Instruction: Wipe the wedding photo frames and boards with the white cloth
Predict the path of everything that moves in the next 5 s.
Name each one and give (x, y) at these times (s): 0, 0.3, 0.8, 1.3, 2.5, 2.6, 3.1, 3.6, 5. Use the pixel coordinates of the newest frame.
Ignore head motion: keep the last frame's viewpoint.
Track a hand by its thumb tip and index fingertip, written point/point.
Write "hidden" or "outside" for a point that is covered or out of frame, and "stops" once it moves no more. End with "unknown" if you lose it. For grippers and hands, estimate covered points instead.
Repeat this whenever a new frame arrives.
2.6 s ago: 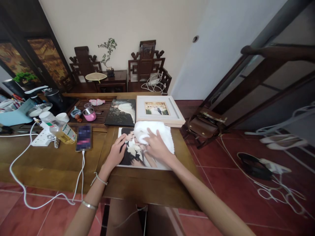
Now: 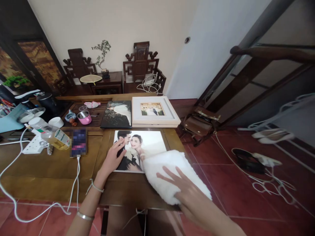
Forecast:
white cloth: (175, 176) (162, 141) (169, 172) (156, 136) (156, 151) (159, 168) (160, 140) (155, 175) (146, 148)
right hand: (186, 200)/(173, 204) (166, 155)/(154, 152) (176, 195)/(162, 194) (160, 147)/(149, 145) (155, 167)/(146, 165) (161, 186)/(149, 186) (160, 151)/(151, 146) (157, 199)/(146, 198) (140, 157)/(134, 156)

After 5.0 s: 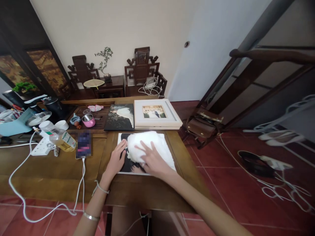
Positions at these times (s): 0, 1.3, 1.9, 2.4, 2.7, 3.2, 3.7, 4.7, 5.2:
white cloth: (150, 150) (173, 172) (130, 136) (169, 149) (173, 178) (161, 138) (168, 170) (172, 181) (159, 138)
left hand: (126, 150)/(130, 142) (129, 153)/(131, 143) (129, 153)/(134, 148) (129, 153)/(133, 146) (129, 153)/(133, 144) (130, 155)/(132, 144) (129, 156)/(133, 146) stops
right hand: (143, 159)/(138, 158) (169, 186)/(163, 189) (121, 142)/(121, 143) (166, 160)/(161, 160) (178, 201)/(173, 207) (156, 144)/(154, 144) (172, 189)/(168, 193) (177, 206)/(174, 212) (154, 144)/(152, 147)

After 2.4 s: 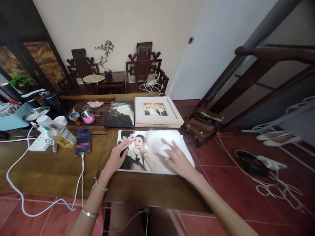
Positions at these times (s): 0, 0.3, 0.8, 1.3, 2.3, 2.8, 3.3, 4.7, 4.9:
white cloth: (169, 147) (173, 175) (162, 135) (168, 168) (171, 178) (160, 135) (165, 178) (152, 136) (152, 139)
right hand: (166, 157)/(161, 157) (177, 198)/(172, 204) (156, 141)/(153, 142) (171, 186)/(167, 190) (175, 203)/(173, 209) (154, 142)/(152, 144) (168, 203)/(162, 207) (145, 145)/(141, 144) (145, 148)/(140, 147)

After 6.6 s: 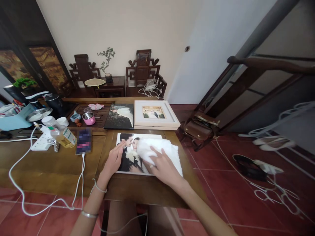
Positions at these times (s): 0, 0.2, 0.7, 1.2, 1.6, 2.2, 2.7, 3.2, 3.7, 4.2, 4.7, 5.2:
white cloth: (160, 155) (139, 153) (160, 162) (129, 135) (158, 136) (164, 172) (159, 139) (163, 170) (157, 140) (164, 180) (153, 135) (163, 180)
left hand: (122, 148)/(127, 142) (115, 146)/(122, 139) (129, 154)/(132, 148) (129, 154)/(131, 151) (128, 154)/(131, 152) (129, 154)/(130, 144) stops
right hand: (151, 164)/(148, 163) (131, 169)/(126, 165) (155, 174)/(152, 176) (120, 141)/(122, 143) (152, 139)/(152, 143) (165, 190)/(164, 194) (152, 145)/(151, 147) (162, 185)/(162, 188) (151, 143)/(149, 146) (164, 197)/(163, 202) (146, 137)/(148, 142) (165, 202)/(160, 207)

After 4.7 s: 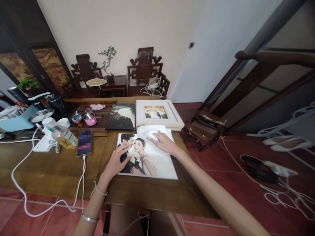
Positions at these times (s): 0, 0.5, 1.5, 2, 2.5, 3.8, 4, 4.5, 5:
white cloth: (155, 136) (166, 184) (165, 179) (155, 139) (160, 181) (159, 169) (159, 148) (142, 176) (164, 154)
left hand: (131, 156)/(132, 146) (131, 156)/(132, 146) (128, 153)/(131, 143) (128, 154)/(131, 145) (128, 153)/(131, 144) (128, 153)/(131, 144) (128, 153)/(131, 144) (119, 147)/(124, 141) (129, 153)/(132, 146)
right hand: (148, 139)/(150, 144) (168, 207)/(163, 212) (166, 200)/(162, 205) (149, 145)/(145, 146) (160, 202)/(154, 205) (154, 181)/(150, 182) (150, 155)/(147, 154) (141, 201)/(135, 201) (157, 160)/(155, 165)

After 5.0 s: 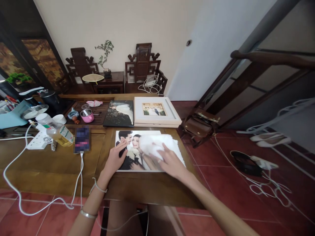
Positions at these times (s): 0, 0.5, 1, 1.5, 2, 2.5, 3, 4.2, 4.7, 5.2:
white cloth: (162, 150) (129, 131) (166, 142) (165, 156) (163, 140) (166, 169) (160, 140) (163, 172) (155, 144) (161, 168)
right hand: (155, 157)/(153, 161) (119, 133)/(121, 135) (163, 151)/(159, 153) (163, 170)/(163, 173) (158, 147)/(157, 151) (167, 186)/(167, 188) (156, 150)/(152, 152) (162, 191)/(158, 194) (148, 153)/(146, 154) (159, 184)/(154, 188)

